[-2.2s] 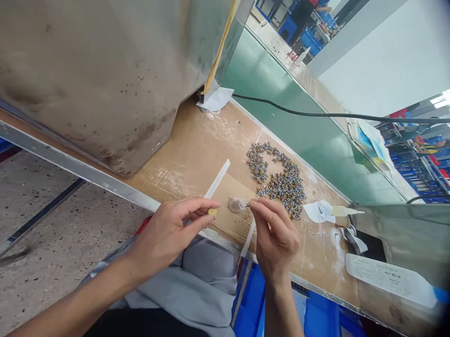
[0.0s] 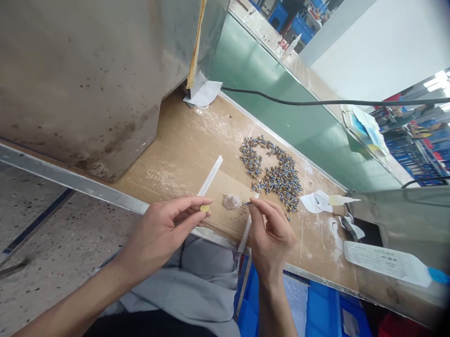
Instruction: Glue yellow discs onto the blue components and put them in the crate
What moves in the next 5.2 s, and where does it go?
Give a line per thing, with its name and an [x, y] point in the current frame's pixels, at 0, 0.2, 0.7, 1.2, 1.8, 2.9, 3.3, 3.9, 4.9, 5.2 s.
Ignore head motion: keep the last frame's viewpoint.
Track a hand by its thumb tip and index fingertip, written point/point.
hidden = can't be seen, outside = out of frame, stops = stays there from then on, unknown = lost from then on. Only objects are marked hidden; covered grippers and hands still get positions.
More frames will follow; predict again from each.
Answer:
small blue and gold component: [248, 202] [252, 206] [240, 238] [245, 237] [253, 215] [234, 239] [234, 240] [232, 240] [232, 245] [232, 246]
small yellow disc: [205, 208] [205, 209] [228, 234] [222, 227] [215, 229] [226, 240] [226, 241] [226, 244] [226, 246] hidden
left hand: [209, 212]/[213, 202] [211, 214]/[213, 204] [230, 241]/[240, 230] [228, 231]/[230, 224] [222, 233]/[223, 224] [227, 245]/[242, 232] [227, 247]/[241, 234] [227, 246]/[238, 236] [223, 247]/[238, 239] [221, 245]/[239, 243]
right hand: [254, 206]/[250, 201] [259, 211]/[257, 206] [248, 242]/[246, 239] [253, 238]/[249, 235] [259, 220]/[258, 216] [243, 242]/[240, 239] [243, 244]/[239, 241] [246, 246]/[238, 243] [246, 256]/[240, 252] [241, 260]/[234, 256]

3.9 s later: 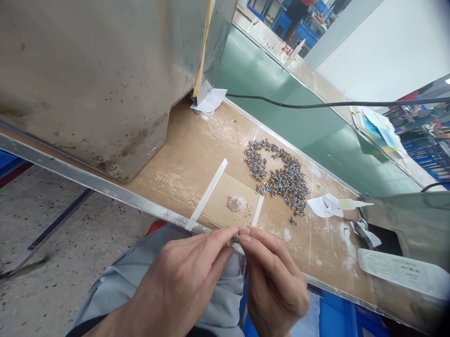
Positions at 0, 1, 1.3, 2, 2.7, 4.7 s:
small blue and gold component: [236, 240] [236, 244] [236, 245] [232, 244] [237, 259] [280, 282]
left hand: [230, 244]/[241, 235] [227, 246]/[242, 238] [225, 243]/[243, 242] [219, 240]/[237, 243] [226, 247]/[235, 254] unknown
right hand: [250, 246]/[241, 242] [250, 257]/[243, 250] [245, 261]/[237, 254] [238, 263]/[231, 257] [240, 252]/[240, 251] [283, 278]/[281, 279]

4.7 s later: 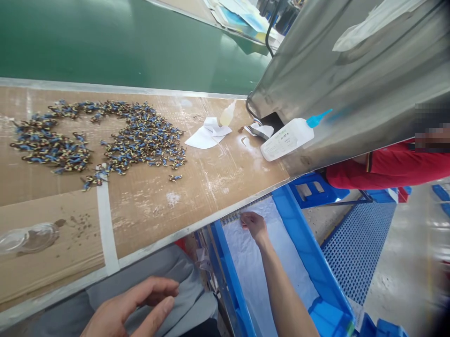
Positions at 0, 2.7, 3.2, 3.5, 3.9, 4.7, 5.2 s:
small blue and gold component: [175, 178] [160, 201] [88, 230] [52, 238] [55, 232] [46, 237] [65, 228]
right hand: [241, 214]/[242, 215] [144, 213]/[151, 205] [47, 250]/[53, 239] [3, 258]/outside [4, 254]/outside outside [15, 251]/[6, 248]

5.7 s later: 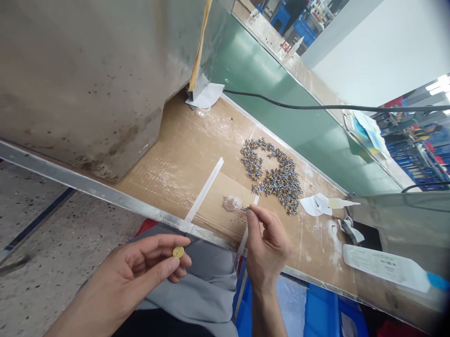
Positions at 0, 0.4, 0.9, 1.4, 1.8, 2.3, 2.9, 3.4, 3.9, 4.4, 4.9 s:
small blue and gold component: [245, 209] [244, 210] [235, 248] [231, 247] [232, 247] [227, 247] [228, 251] [228, 252] [226, 255] stops
small yellow disc: [179, 252] [181, 252] [216, 245] [220, 246] [220, 245] [220, 249] [220, 252] [221, 254] [219, 258] [220, 256] [222, 251]
left hand: [184, 254]/[187, 245] [188, 253]/[190, 245] [220, 249]/[222, 236] [223, 253]/[233, 235] [221, 252]/[233, 237] [220, 254]/[236, 242] [218, 256]/[235, 243] [220, 258]/[237, 244] [213, 260]/[235, 250] [214, 257]/[232, 245] [212, 256]/[228, 255]
right hand: [250, 215]/[249, 209] [250, 216]/[248, 212] [243, 250]/[242, 246] [240, 251]/[237, 247] [241, 251]/[238, 248] [238, 255]/[233, 252] [239, 256]/[234, 253] [240, 257]/[235, 254] [241, 264]/[232, 261] [240, 267]/[229, 262] [237, 268]/[226, 263]

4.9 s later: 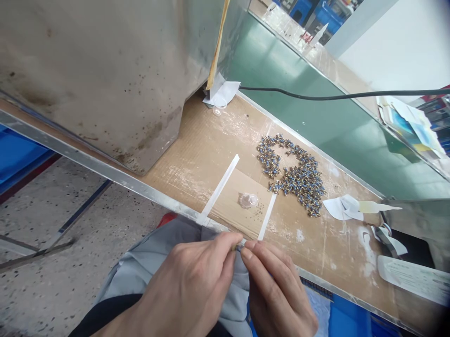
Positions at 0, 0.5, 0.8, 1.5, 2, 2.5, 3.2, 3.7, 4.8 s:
small blue and gold component: [239, 248] [235, 244] [244, 246] [248, 252] [244, 254] [247, 261] [254, 272] [252, 272] [317, 303]
small yellow disc: [238, 245] [240, 241] [242, 238] [245, 243] [242, 246] [244, 246] [249, 257] [249, 257] [320, 314]
left hand: [228, 247]/[244, 249] [225, 242]/[241, 244] [233, 241]/[244, 242] [235, 245]/[246, 253] [229, 245]/[236, 262] [231, 246]/[241, 257] [236, 255]/[248, 267] [238, 258]/[246, 273] [324, 309]/[319, 329]
right hand: [253, 263]/[242, 256] [244, 260]/[240, 252] [252, 265]/[246, 259] [258, 270]/[247, 264] [250, 272]/[243, 267] [258, 272]/[257, 266] [252, 261]/[256, 260] [254, 261]/[254, 263] [318, 321]/[320, 309]

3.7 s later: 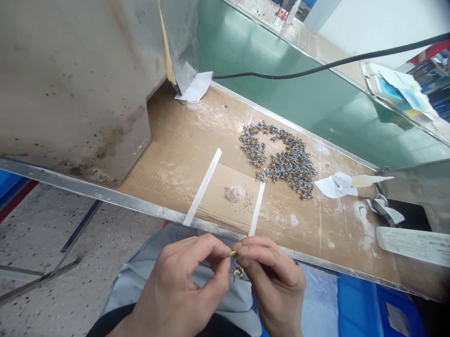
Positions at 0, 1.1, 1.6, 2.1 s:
small blue and gold component: [237, 268] [311, 287] [308, 297] [304, 273]
small yellow disc: [233, 254] [314, 298] [312, 299] hidden
left hand: [223, 256]/[231, 270] [317, 292]/[314, 313] [312, 295]/[296, 313] [310, 298]/[286, 305]
right hand: [240, 256]/[237, 259] [312, 304]/[313, 292] [309, 300]/[309, 298] [307, 267]/[306, 271]

